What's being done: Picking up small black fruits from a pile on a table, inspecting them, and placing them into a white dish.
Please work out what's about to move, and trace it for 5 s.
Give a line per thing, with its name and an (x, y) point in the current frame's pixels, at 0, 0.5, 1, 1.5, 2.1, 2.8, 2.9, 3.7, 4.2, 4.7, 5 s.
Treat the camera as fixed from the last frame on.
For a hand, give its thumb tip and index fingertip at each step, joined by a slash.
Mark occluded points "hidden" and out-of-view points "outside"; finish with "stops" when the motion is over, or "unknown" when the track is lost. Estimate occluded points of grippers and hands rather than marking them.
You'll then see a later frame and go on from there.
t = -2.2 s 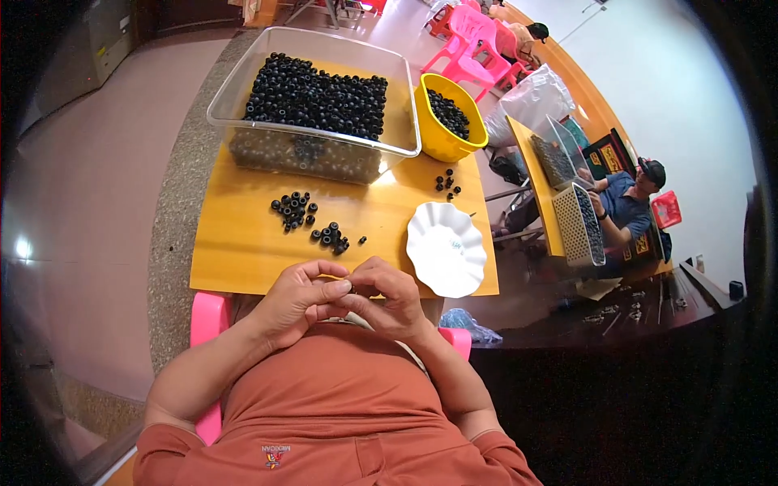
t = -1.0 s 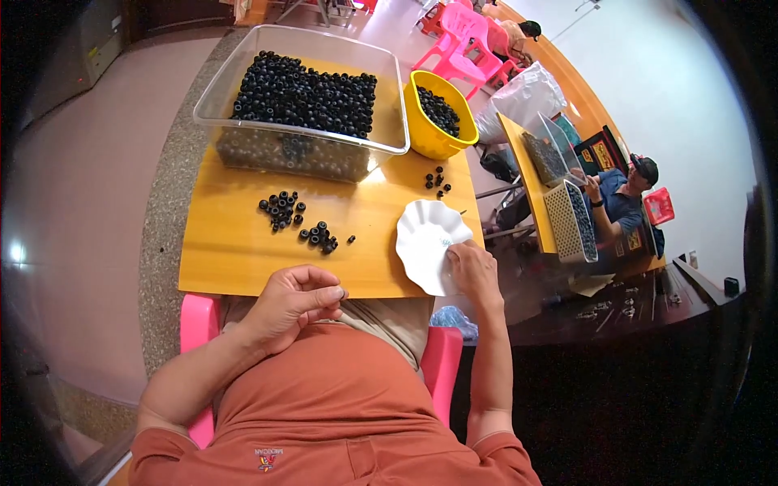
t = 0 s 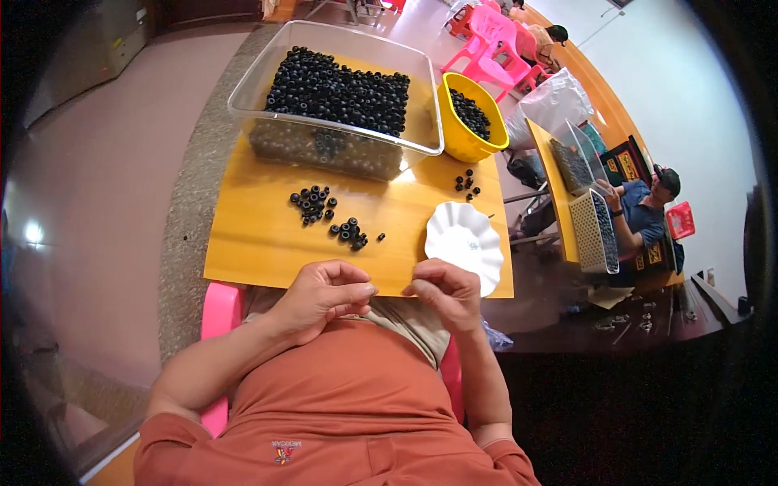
small black plug-shaped piece: (381, 237) (381, 237) (381, 237) (381, 237) (381, 237) (385, 242) (385, 245) (393, 246) stops
right hand: (418, 283)/(415, 275) (382, 297)/(382, 284) (383, 299)/(382, 290) (381, 308)/(378, 299) (398, 255)/(393, 243) (390, 248)/(391, 241) (389, 250)/(392, 242) (394, 252)/(393, 242) (392, 255)/(392, 245) stops

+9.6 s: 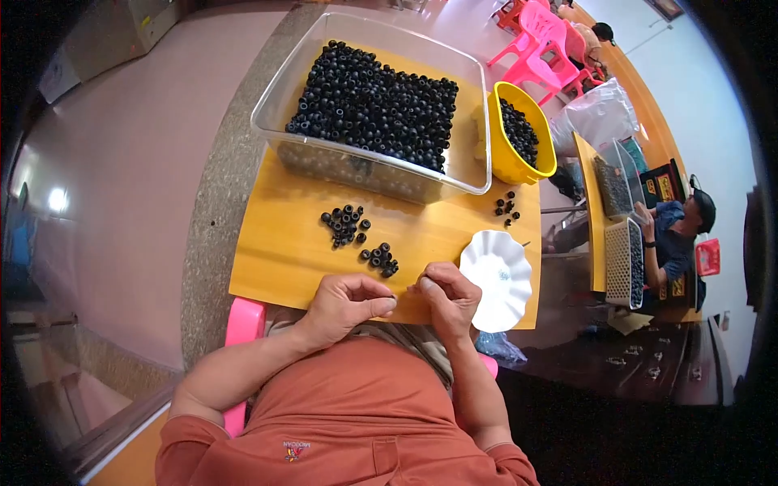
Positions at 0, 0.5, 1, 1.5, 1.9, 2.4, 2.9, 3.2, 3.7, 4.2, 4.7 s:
small black plug-shaped piece: (423, 276) (420, 278) (426, 266) (422, 267) (415, 270) (403, 277) (403, 278) (401, 284) (395, 291) (391, 299) (391, 299)
right hand: (425, 282)/(426, 275) (420, 283)/(421, 278) (425, 274)/(425, 259) (423, 273)/(422, 262) (415, 278)/(419, 272) (404, 286)/(406, 279) (407, 286)/(407, 279) (405, 292)/(405, 285) (399, 297)/(398, 292) (396, 304)/(394, 297) (397, 304)/(392, 297)

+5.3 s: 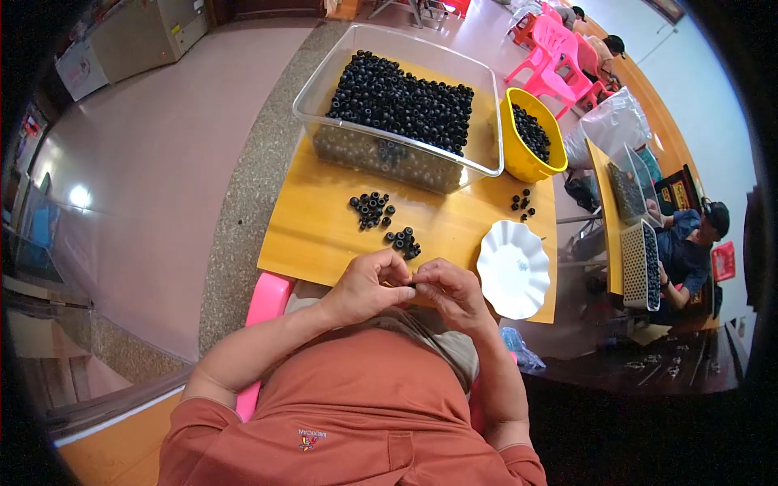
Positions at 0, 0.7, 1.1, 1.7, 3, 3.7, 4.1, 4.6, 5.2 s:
left hand: (411, 294)/(405, 279) (410, 288)/(404, 275) (409, 287)/(402, 278) (408, 288)/(401, 280) (407, 285)/(409, 280) (407, 280)/(407, 276) stops

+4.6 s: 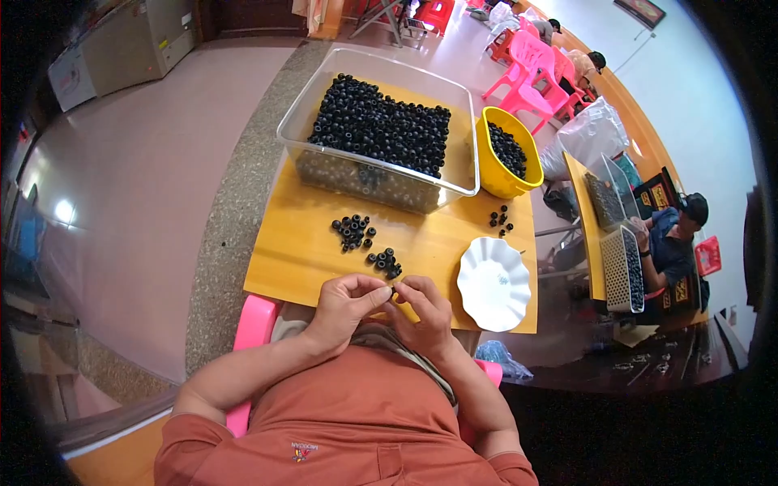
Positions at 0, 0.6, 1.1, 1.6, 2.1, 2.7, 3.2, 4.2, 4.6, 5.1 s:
round black bead-like piece: (393, 289) (394, 295) (493, 243) hidden hidden hidden hidden hidden hidden hidden
small black plug-shaped piece: (394, 289) (395, 293) (496, 240) hidden hidden hidden hidden hidden hidden hidden
left hand: (384, 291)/(386, 288) (386, 296)/(387, 292) (390, 303)/(390, 301) (391, 309)/(390, 308) (403, 342)/(402, 333) (400, 338)/(399, 329) (400, 334)/(397, 327) (387, 299)/(389, 294) stops
right hand: (391, 300)/(397, 286) (391, 302)/(398, 287) (484, 249)/(498, 237) (535, 167)/(537, 166) (408, 281)/(410, 268) (406, 277)/(406, 270) (394, 282)/(397, 270) (404, 301)/(407, 286) (394, 310)/(399, 299) (389, 312)/(395, 296)

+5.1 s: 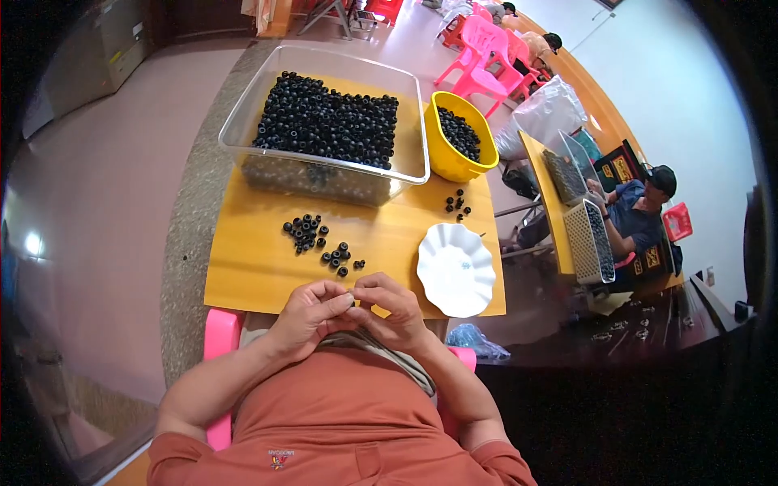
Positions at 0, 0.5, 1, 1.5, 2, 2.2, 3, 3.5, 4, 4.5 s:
round black bead-like piece: (354, 299) (354, 303) (358, 310) (365, 317) (365, 319) (364, 318) (364, 319) (364, 320) (366, 317) (370, 323)
left hand: (344, 296)/(350, 295) (348, 297)/(353, 303) (350, 309)/(353, 303) (355, 316)/(358, 313) (356, 317)/(357, 313) (356, 317)/(356, 313) (356, 317)/(356, 313) (356, 317)/(356, 314) (357, 316)/(360, 313) (360, 322)/(364, 317)
right hand: (351, 311)/(355, 294) (350, 316)/(358, 301) (384, 303)/(393, 294) (471, 269)/(471, 262) (459, 272)/(463, 267) (456, 275)/(460, 268) (442, 266)/(442, 259) (444, 268)/(441, 260) (427, 287)/(431, 279) (375, 325)/(377, 318)

